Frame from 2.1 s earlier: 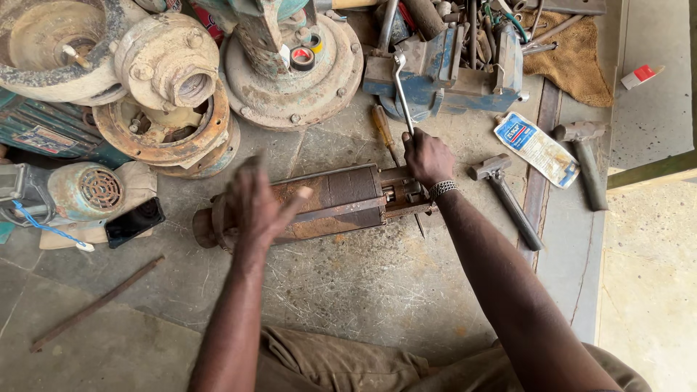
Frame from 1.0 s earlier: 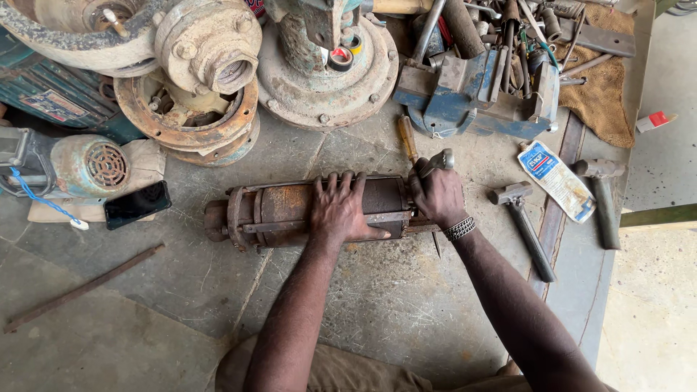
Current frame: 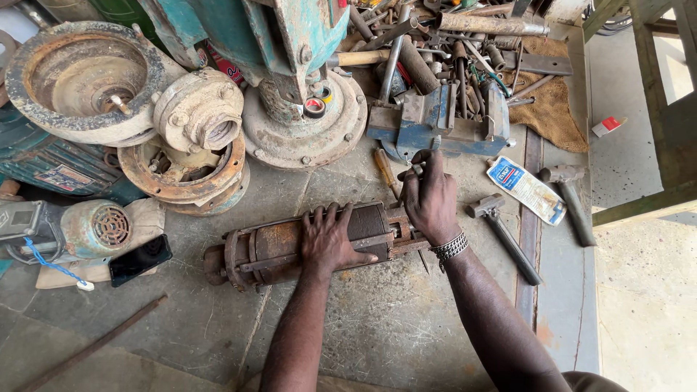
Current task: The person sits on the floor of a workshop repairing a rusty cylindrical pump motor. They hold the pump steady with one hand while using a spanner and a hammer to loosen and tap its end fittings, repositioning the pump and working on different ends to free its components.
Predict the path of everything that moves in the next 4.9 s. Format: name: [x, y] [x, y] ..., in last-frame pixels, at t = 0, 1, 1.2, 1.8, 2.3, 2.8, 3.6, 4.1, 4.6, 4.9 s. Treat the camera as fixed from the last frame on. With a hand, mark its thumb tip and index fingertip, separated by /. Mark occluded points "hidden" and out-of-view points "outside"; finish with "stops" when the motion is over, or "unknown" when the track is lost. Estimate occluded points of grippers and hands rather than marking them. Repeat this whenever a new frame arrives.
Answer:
silver ring spanner: [420, 166] [368, 187] [361, 181] [384, 156] [386, 141] [378, 147] [401, 164] [392, 142] [447, 137] [442, 214]
right hand: [413, 169]/[418, 156] [417, 159]/[411, 163] [411, 154]/[405, 157] [406, 108]/[403, 117] [380, 95]/[408, 69] [378, 149]/[382, 159] [396, 178]/[393, 183] [390, 152]/[391, 162] [451, 116]/[444, 128] [443, 207]/[461, 215]

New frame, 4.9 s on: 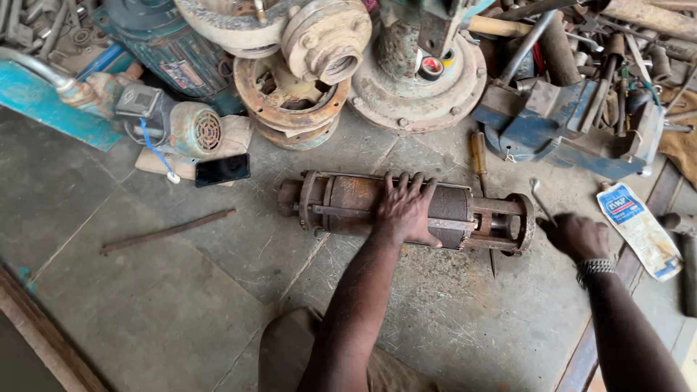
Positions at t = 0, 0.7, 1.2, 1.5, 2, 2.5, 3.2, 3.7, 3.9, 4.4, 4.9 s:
rusty cylindrical pump: [405, 211] [396, 206] [393, 208] [392, 206] [393, 208] [393, 210] [390, 218] stops
silver ring spanner: [553, 220] [529, 251] stops
small metal-handled sledgehammer: [609, 243] [599, 242] [511, 192] [561, 155] [520, 182] [522, 182] [524, 214] [621, 139] [514, 202] [509, 212] [615, 125]
left hand: [435, 252]/[431, 175] [433, 247]/[431, 173] [435, 245]/[430, 168] [432, 247]/[429, 173] [431, 247]/[429, 175] [430, 254]/[428, 179] [429, 263]/[427, 188] stops
right hand: [535, 214]/[551, 229] [575, 225]/[600, 221] [507, 191]/[509, 183] [565, 164]/[568, 139] [516, 193]/[510, 188] [552, 171]/[551, 156] [518, 234]/[509, 221] [586, 168]/[583, 152] [514, 229]/[504, 218] [520, 210]/[513, 184] [559, 173]/[565, 156]

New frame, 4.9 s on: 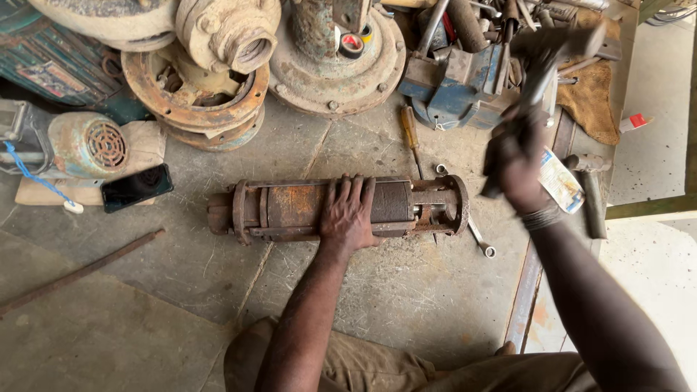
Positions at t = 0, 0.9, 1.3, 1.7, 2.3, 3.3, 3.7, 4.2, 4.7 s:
silver ring spanner: [469, 218] [469, 218] [469, 218] [469, 218] [469, 218] [469, 218] [469, 218] [595, 141] [500, 183]
small metal-handled sledgehammer: [534, 93] [497, 155] [461, 191] [557, 97] [529, 100] [492, 195] [495, 207] stops
right hand: [489, 142]/[492, 125] [497, 177]/[492, 168] [461, 217]/[449, 198] [508, 143]/[509, 131] [489, 143]/[490, 131] [482, 213]/[474, 208] [453, 180]/[463, 181] [503, 165]/[513, 155] [446, 181]/[447, 183]

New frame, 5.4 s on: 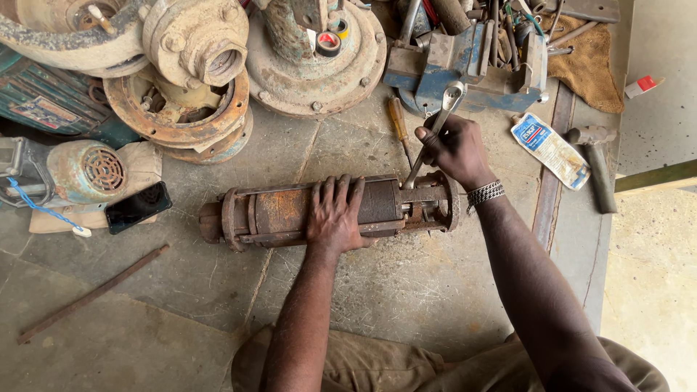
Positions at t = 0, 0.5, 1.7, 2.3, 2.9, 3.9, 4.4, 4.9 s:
silver ring spanner: [431, 137] [457, 121] [430, 132] [428, 119] [415, 113] [436, 151] [438, 145] [433, 127]
left hand: [371, 248]/[357, 177] [372, 248]/[357, 177] [373, 248]/[358, 177] [371, 249]/[359, 176] [372, 236]/[361, 166] [373, 235]/[357, 164] [388, 226]/[369, 158] [386, 231]/[370, 160]
right hand: [421, 135]/[428, 141] [457, 103]/[453, 113] [421, 105]/[423, 124] [445, 45]/[443, 45] [419, 43]/[424, 57] [433, 123]/[425, 137] [432, 121]/[425, 131] [422, 107]/[418, 126]

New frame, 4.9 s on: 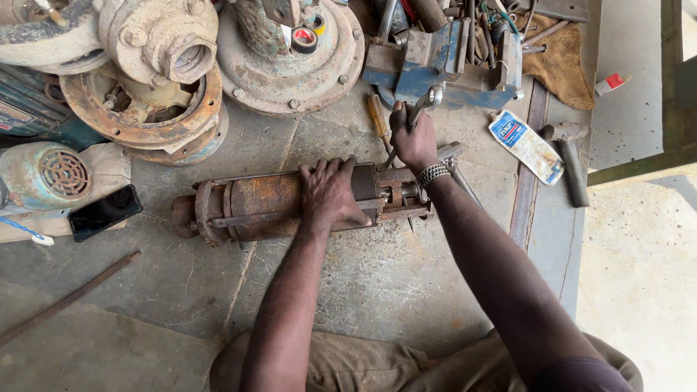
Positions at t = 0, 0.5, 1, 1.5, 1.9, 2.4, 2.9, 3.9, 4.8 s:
rusty cylindrical pump: [305, 201] [307, 201] [314, 209] [315, 212] [313, 216] [313, 220] [309, 207] [306, 199] [311, 223]
silver ring spanner: [412, 124] [486, 182] [457, 235] stops
yellow-handled screwdriver: [386, 142] [386, 142] [386, 142] [386, 142] [368, 132] [387, 104] [418, 143] stops
left hand: [367, 229]/[350, 157] [366, 227]/[351, 157] [367, 241]/[352, 168] [367, 246]/[353, 171] [368, 249]/[357, 178] [369, 257]/[359, 187] [367, 240]/[353, 161] [166, 216]/[175, 212] [178, 220]/[184, 231]
right hand: [400, 104]/[397, 123] [468, 172]/[483, 177] [427, 154]/[433, 150] [384, 156]/[377, 156] [378, 160]/[373, 150] [396, 118]/[392, 117] [452, 167]/[452, 157] [425, 194]/[429, 166] [418, 180]/[427, 176]

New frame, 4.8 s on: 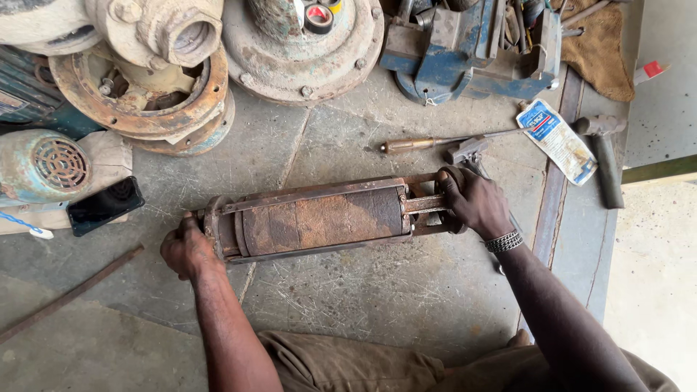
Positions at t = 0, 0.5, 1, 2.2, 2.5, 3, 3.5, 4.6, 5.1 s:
rusty cylindrical pump: [327, 219] [330, 217] [334, 221] [320, 201] [318, 198] [329, 203] [324, 206] [320, 199] [319, 198]
silver ring spanner: [498, 265] [498, 265] [498, 265] [498, 265] [498, 265] [498, 265] [498, 265] [600, 165] [467, 137]
yellow-handled screwdriver: [449, 139] [445, 136] [409, 91] [439, 223] [439, 223] [439, 223] [441, 226] [418, 153] [418, 153]
left hand: [187, 213]/[193, 224] [188, 210]/[196, 223] [188, 216]/[196, 227] [183, 196]/[181, 205] [217, 182]/[183, 181] [392, 230]/[372, 150] [393, 232]/[374, 153] [389, 227]/[374, 149] [392, 225]/[374, 149]
right hand: [444, 175]/[453, 171] [396, 147]/[397, 127] [410, 9]/outside [448, 156]/[447, 143] [448, 154]/[446, 144] [439, 182]/[466, 148] [439, 252]/[444, 224] [597, 157]/[576, 160] [452, 124]/[459, 134]

